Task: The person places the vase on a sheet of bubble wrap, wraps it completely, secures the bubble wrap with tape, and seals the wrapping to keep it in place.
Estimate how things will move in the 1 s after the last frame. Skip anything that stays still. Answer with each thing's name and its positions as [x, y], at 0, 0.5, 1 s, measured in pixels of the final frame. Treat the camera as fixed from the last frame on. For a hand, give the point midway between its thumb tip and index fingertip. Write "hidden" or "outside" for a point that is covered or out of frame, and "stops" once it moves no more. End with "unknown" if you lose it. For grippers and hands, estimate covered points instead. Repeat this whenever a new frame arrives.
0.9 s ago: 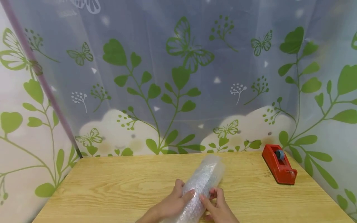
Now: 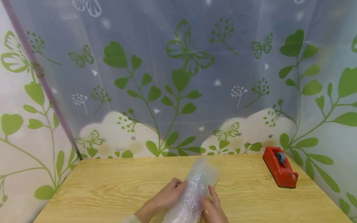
vase rolled in bubble wrap: [191, 195] [189, 195] [186, 188]
left hand: [186, 180] [184, 177] [179, 169]
right hand: [204, 186] [198, 181] [193, 172]

